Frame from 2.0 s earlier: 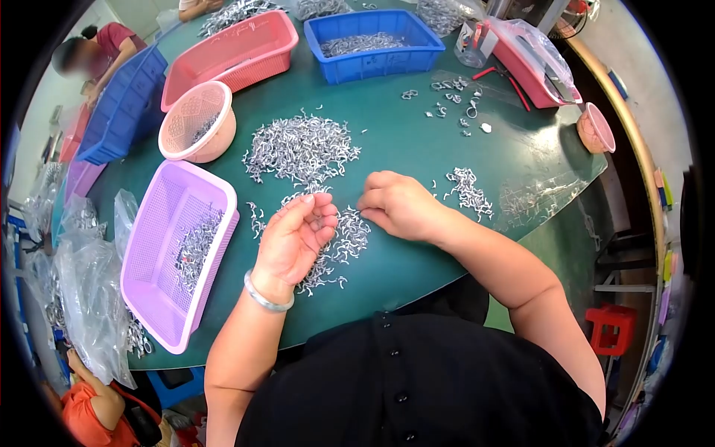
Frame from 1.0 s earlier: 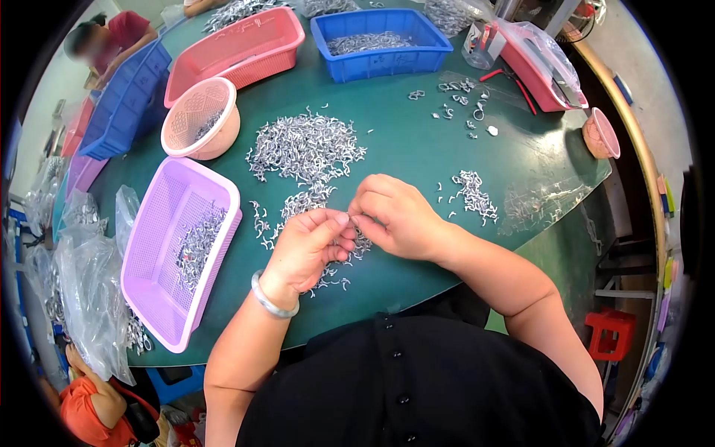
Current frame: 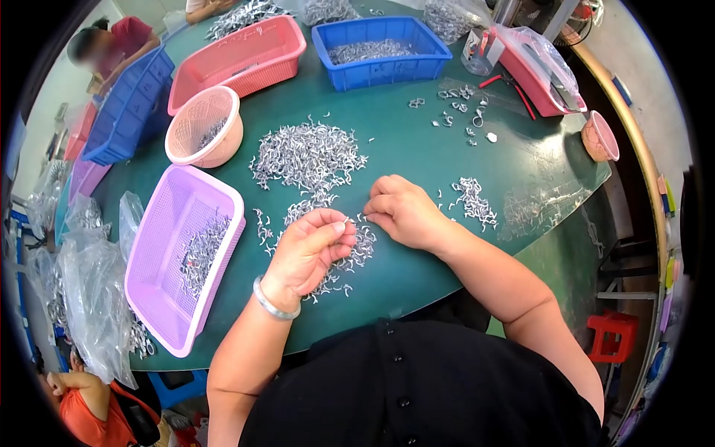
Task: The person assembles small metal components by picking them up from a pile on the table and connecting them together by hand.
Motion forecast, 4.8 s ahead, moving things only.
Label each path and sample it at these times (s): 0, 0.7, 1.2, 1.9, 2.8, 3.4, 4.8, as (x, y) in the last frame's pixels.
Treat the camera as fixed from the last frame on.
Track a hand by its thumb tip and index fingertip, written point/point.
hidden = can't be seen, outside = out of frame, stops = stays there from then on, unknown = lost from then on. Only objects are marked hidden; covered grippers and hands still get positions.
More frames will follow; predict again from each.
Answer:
small curved metal piece: hidden hidden hidden (362, 213) (351, 223) hidden hidden
left hand: (339, 225)/(343, 221) (342, 221)/(352, 226) (336, 217)/(347, 220) (331, 216)/(341, 216) (342, 221)/(352, 224) (336, 217)/(343, 221) (347, 224)/(357, 229)

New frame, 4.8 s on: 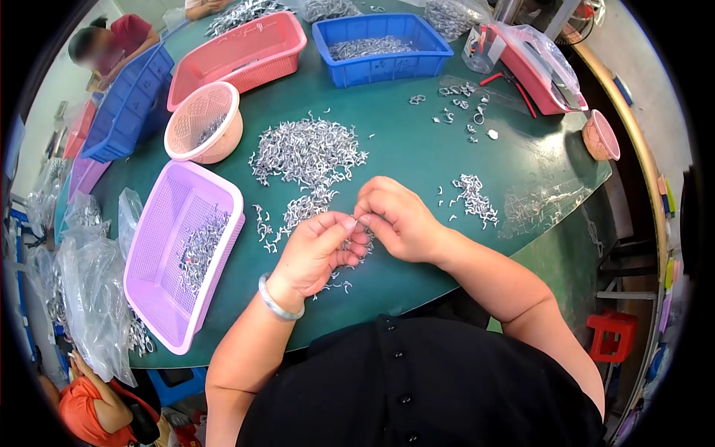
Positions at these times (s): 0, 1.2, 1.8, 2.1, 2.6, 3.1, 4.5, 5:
handful of small metal parts: (344, 244) (340, 240) (339, 244) (339, 245) (338, 243) (337, 243) (376, 248) (339, 251)
small curved metal piece: hidden hidden hidden hidden (369, 227) (367, 218) (399, 224) (356, 228)
left hand: (347, 220)/(357, 225) (340, 218)/(352, 223) (345, 221)/(351, 224) (346, 222)/(352, 224) (347, 223)/(351, 222) (346, 224)/(350, 220) (388, 221)/(394, 223) (348, 226)/(355, 223)
right hand: (366, 218)/(366, 215) (369, 221)/(368, 217) (375, 221)/(370, 214) (376, 235)/(373, 230) (378, 225)/(376, 222) (377, 219)/(377, 217) (410, 223)/(413, 220) (367, 230)/(364, 223)

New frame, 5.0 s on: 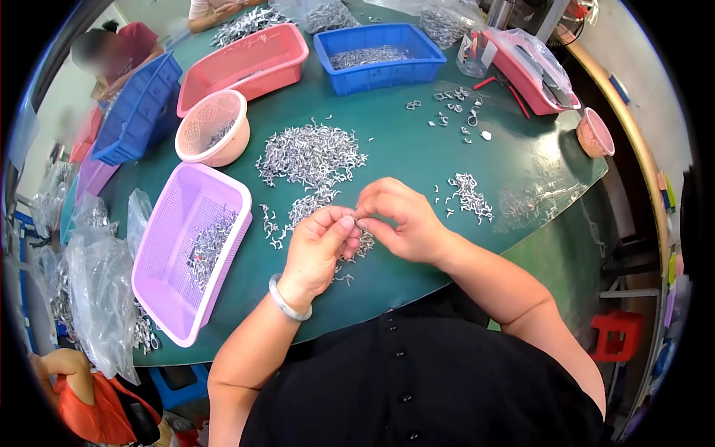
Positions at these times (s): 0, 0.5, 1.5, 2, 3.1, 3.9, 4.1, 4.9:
small curved metal piece: hidden hidden hidden hidden (374, 227) (357, 228) hidden hidden
left hand: (348, 218)/(355, 216) (342, 217)/(346, 214) (343, 224)/(350, 219) (348, 224)/(358, 220) (334, 216)/(345, 213) (349, 226)/(357, 235) (349, 226)/(358, 234) (347, 225)/(352, 227)
right hand: (367, 222)/(363, 214) (377, 213)/(373, 207) (359, 224)/(358, 215) (373, 222)/(373, 216) (382, 228)/(382, 224) (369, 233)/(363, 209) (375, 226)/(369, 202) (376, 235)/(372, 233)

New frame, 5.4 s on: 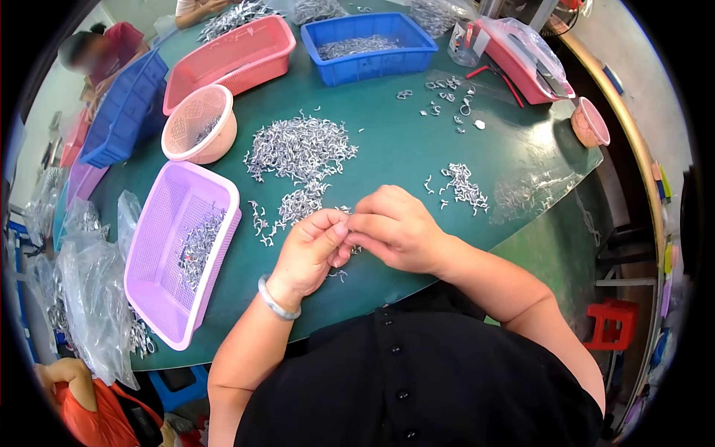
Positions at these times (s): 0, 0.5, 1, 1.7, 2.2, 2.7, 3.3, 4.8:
handful of small metal parts: (335, 246) (313, 231) (315, 232) (317, 234) hidden hidden (328, 246) (335, 244)
left hand: (342, 223)/(350, 222) (313, 205)/(325, 202) (317, 207)/(329, 204) (321, 211)/(333, 207) unknown
right hand: (359, 236)/(356, 225) (418, 196)/(417, 190) (367, 227)/(360, 221) (368, 230)/(361, 225) (369, 234)/(364, 231) (368, 233)/(365, 229) (363, 221)/(363, 217) (362, 225)/(360, 220)

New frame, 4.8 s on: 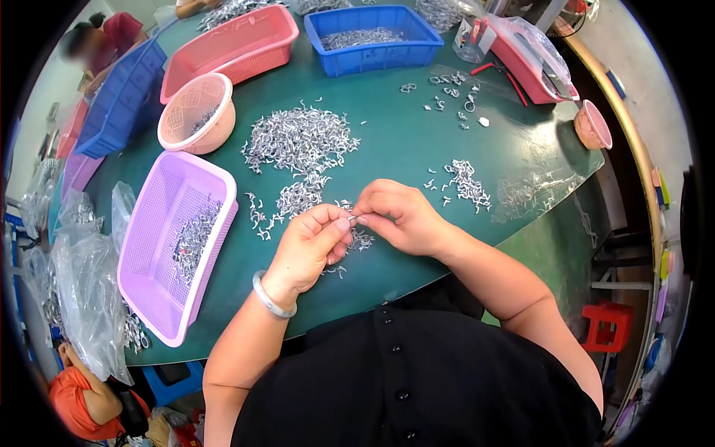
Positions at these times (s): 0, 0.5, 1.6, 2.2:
handful of small metal parts: (335, 239) (329, 240) (323, 230) (334, 244)
left hand: (345, 219)/(351, 222) (340, 215)/(345, 219) (321, 215)/(329, 208) (345, 219)/(354, 225)

